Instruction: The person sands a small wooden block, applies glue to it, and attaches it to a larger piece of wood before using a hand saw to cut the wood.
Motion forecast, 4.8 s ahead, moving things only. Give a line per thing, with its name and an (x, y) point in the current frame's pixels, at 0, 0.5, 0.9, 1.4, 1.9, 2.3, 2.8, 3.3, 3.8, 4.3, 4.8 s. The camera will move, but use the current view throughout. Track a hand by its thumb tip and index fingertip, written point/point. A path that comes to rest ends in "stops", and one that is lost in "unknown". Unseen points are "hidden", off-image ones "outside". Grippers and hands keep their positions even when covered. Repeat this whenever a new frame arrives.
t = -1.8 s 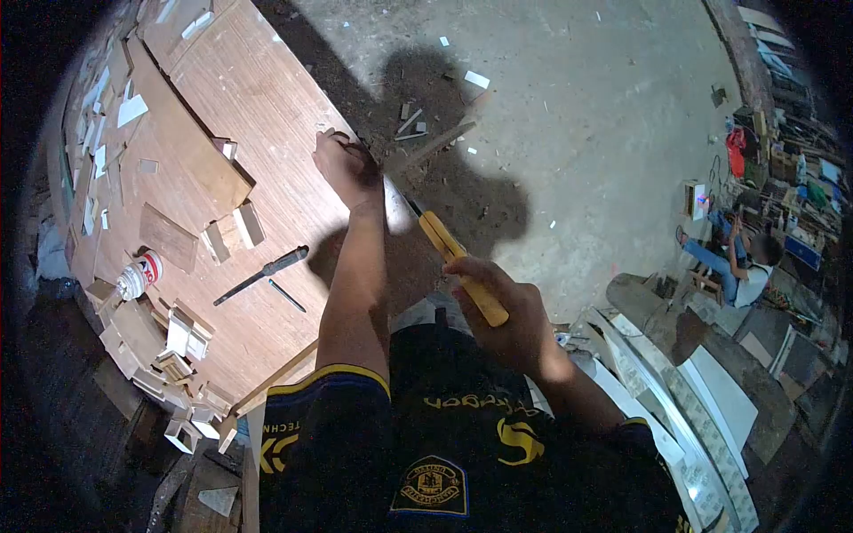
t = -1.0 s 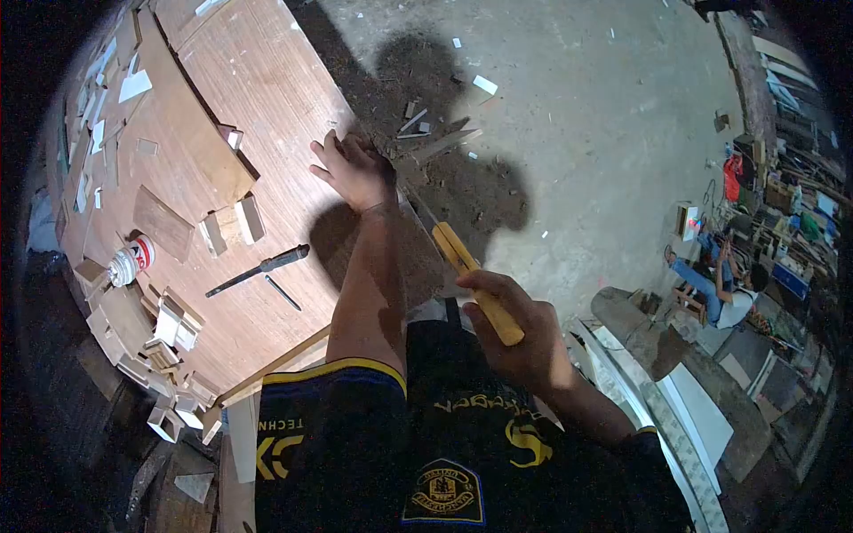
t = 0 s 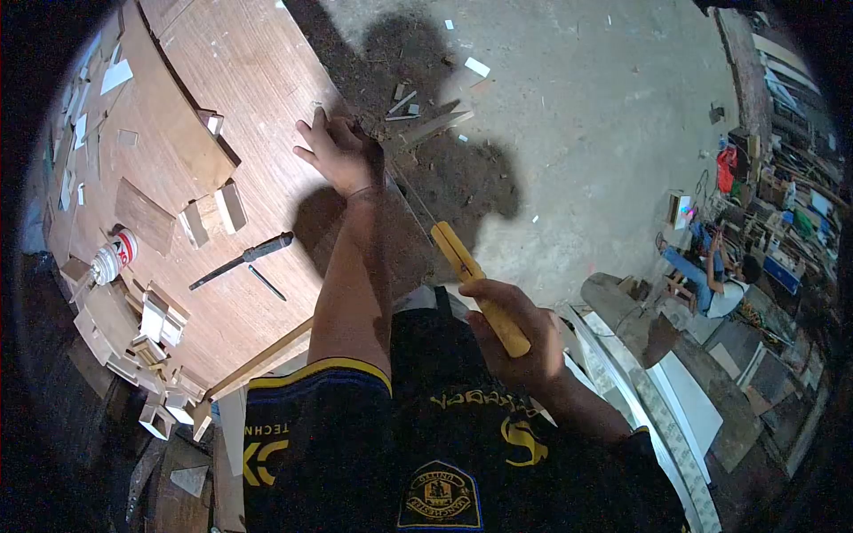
hand saw with yellow handle: (441, 232) (418, 179) (407, 173) (402, 176) (436, 235) (456, 243) (466, 245) (419, 178) (413, 187) (403, 184) (419, 190)
left hand: (348, 125)/(338, 113) (353, 137)/(321, 109) (345, 126)/(322, 110) (347, 121)/(340, 112) (351, 127)/(346, 123) (354, 130)/(347, 127) (351, 124)/(343, 114) (348, 122)/(330, 107) (339, 117)/(321, 110) (344, 118)/(329, 109) (353, 125)/(345, 117)
right hand: (474, 322)/(473, 290) (445, 254)/(445, 228) (435, 244)/(432, 216) (427, 248)/(424, 220) (457, 315)/(460, 292) (481, 325)/(483, 299) (487, 349)/(491, 321) (444, 250)/(443, 225) (436, 259)/(436, 232) (426, 265)/(428, 233) (440, 266)/(441, 233)

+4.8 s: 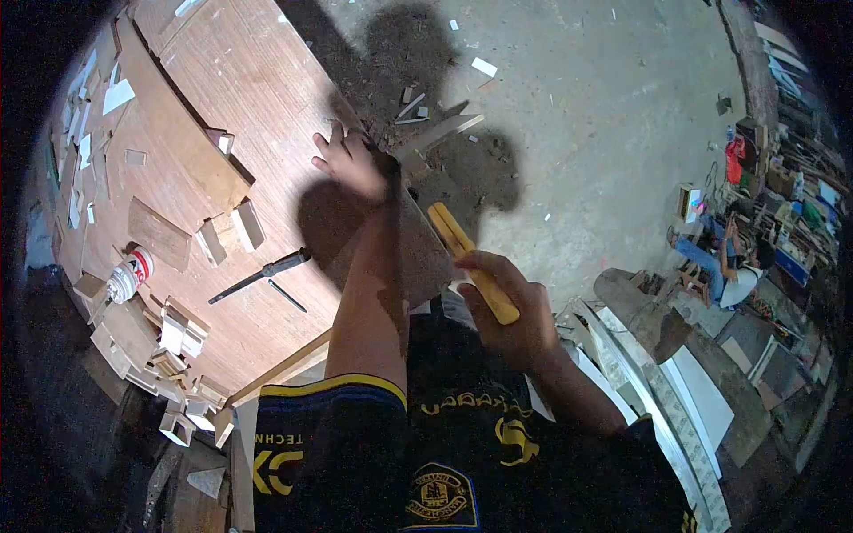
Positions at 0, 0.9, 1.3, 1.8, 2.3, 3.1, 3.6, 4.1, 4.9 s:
hand saw with yellow handle: (439, 213) (449, 220) (447, 214) (449, 221) (437, 206) (436, 209) (430, 212) (428, 196) (437, 198)
right hand: (461, 286)/(461, 256) (476, 306)/(477, 272) (468, 294)/(467, 258) (480, 313)/(481, 268) (466, 286)/(467, 246) (455, 287)/(456, 257) (457, 297)/(455, 255) (461, 281)/(461, 244) (466, 291)/(463, 250)

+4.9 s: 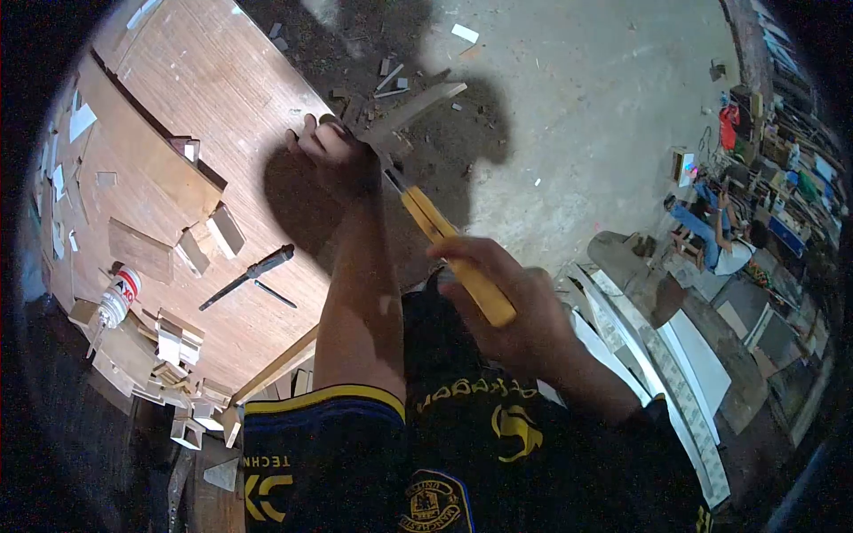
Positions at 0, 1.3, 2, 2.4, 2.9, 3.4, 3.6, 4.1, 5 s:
hand saw with yellow handle: (413, 199) (414, 203) (413, 202) (418, 208) (420, 208) (417, 205) (417, 206) (569, 214) (668, 185)
small pale wooden block: (384, 151) (384, 150) (386, 150) (387, 151) (387, 149) (386, 149) (387, 149) (387, 170) (389, 230)
left hand: (347, 121)/(336, 133) (356, 110)/(337, 129) (355, 112)/(338, 130) (362, 109)/(340, 131) (339, 118)/(336, 133) (367, 108)/(337, 129) (373, 112)/(339, 130) (334, 124)/(337, 130) (373, 238)/(387, 202)
right hand: (451, 298)/(445, 255) (449, 296)/(443, 252) (450, 299)/(444, 254) (452, 313)/(446, 266) (464, 315)/(453, 266) (460, 309)/(447, 262) (459, 309)/(447, 258) (575, 289)/(583, 251) (670, 235)/(672, 207)

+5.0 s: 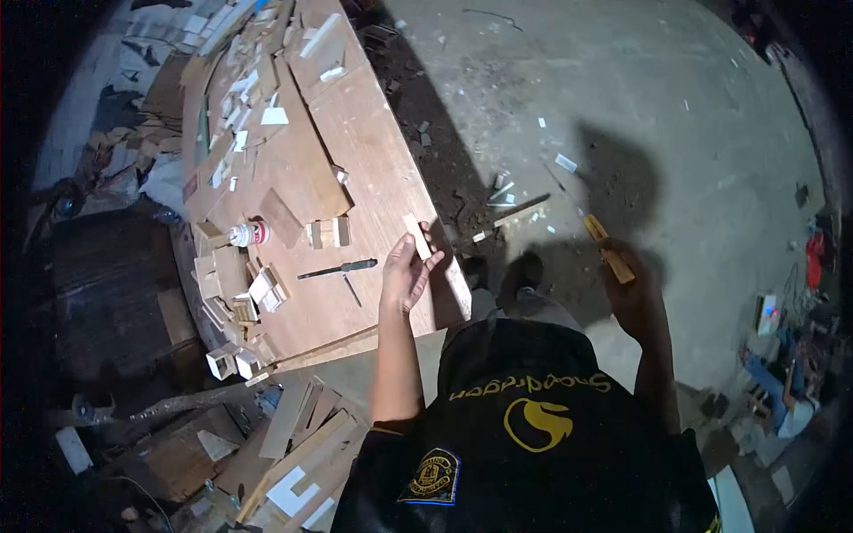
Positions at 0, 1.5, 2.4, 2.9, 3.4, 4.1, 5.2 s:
hand saw with yellow handle: (592, 223) (563, 252) (647, 273) (644, 239) (542, 155) (547, 140) (585, 246)
small pale wooden block: (417, 237) (424, 158) hidden hidden hidden hidden hidden
short narrow wooden strip: hidden hidden hidden hidden hidden (296, 86) (373, 246)
left hand: (406, 233)/(423, 225) (427, 199)/(442, 187) (531, 256)/(535, 256) (432, 179)/(435, 180) (331, 99)/(322, 95) (311, 88)/(309, 90) (377, 251)/(382, 240)
right hand: (603, 267)/(603, 243) (578, 288)/(577, 268) (654, 295)/(652, 275) (660, 264)/(656, 247) (568, 180)/(567, 166) (566, 159)/(568, 148) (606, 280)/(604, 263)

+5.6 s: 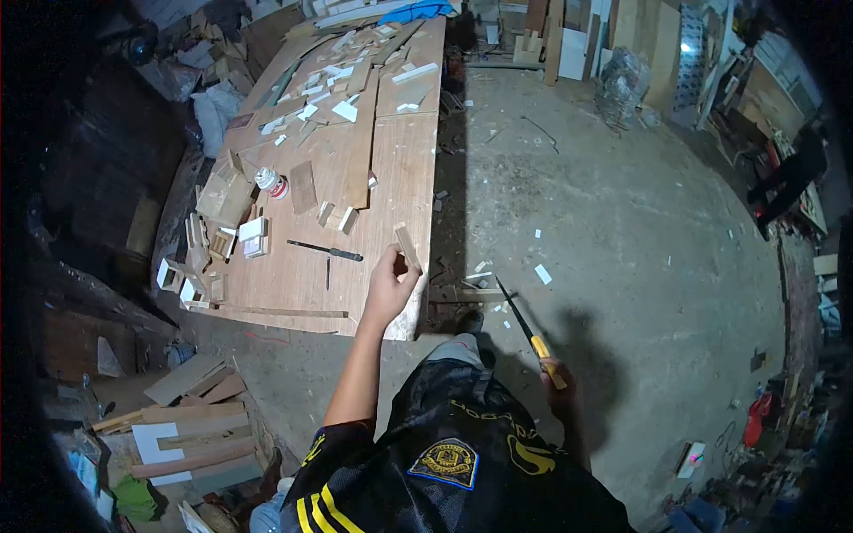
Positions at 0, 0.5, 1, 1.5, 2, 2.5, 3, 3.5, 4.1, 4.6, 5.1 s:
hand saw with yellow handle: (537, 342) (531, 338) (506, 321) (494, 305) (487, 303) (482, 291) (482, 290) (492, 300) (463, 244) (435, 247) (428, 250)
short narrow wooden strip: (407, 248) (405, 261) (410, 269) (425, 261) (438, 258) (441, 255) (426, 244) (421, 250) (435, 252) stops
left hand: (417, 266)/(407, 255) (414, 278)/(406, 263) (411, 267)/(415, 275) (420, 257)/(421, 247) (434, 239)/(432, 230) (438, 236)/(435, 225) (421, 207)/(414, 205) (356, 182)/(357, 186) (432, 237)/(433, 224) stops
right hand: (545, 375)/(547, 362) (538, 372)/(540, 357) (511, 353)/(514, 343) (496, 338)/(500, 323) (483, 335)/(491, 323) (480, 322)/(486, 311) (482, 320)/(487, 309) (490, 331)/(496, 319) (458, 284)/(466, 269) (432, 281)/(435, 269) (420, 281)/(426, 270)

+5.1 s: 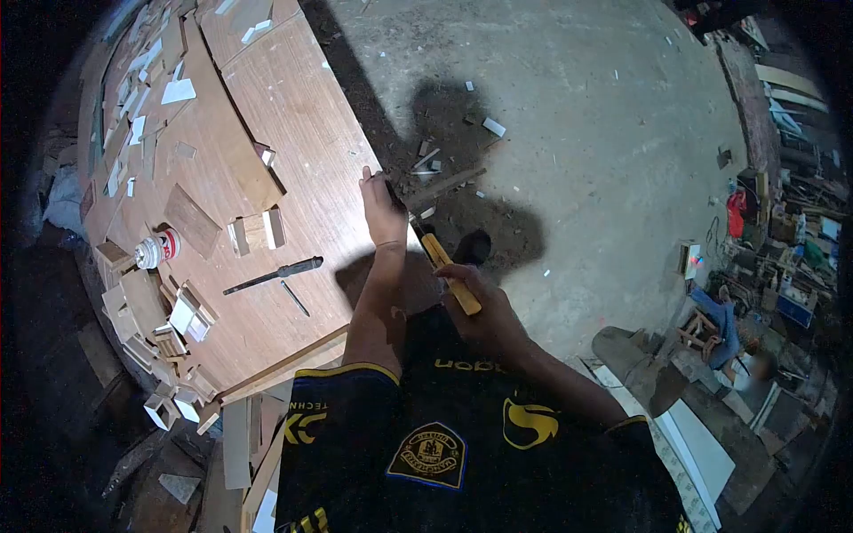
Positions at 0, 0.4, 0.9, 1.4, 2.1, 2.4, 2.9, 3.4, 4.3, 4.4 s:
hand saw with yellow handle: (429, 241) (429, 240) (422, 250) (427, 248) (427, 245) (423, 245) (421, 244) (428, 252) (450, 278) (448, 275)
left hand: (394, 192)/(387, 175) (393, 189)/(386, 174) (384, 186)/(376, 177) (384, 186)/(375, 175) (380, 185)/(375, 174) (381, 186)/(375, 174) (383, 186)/(377, 173) (378, 184)/(377, 174) (385, 186)/(382, 179) (386, 188)/(382, 181)
right hand: (449, 296)/(445, 273) (443, 295)/(443, 270) (436, 308)/(433, 285) (441, 304)/(439, 283) (442, 306)/(441, 283) (436, 306)/(436, 284) (436, 304)/(433, 283) (441, 313)/(442, 291) (462, 336)/(464, 320) (461, 337)/(461, 319)

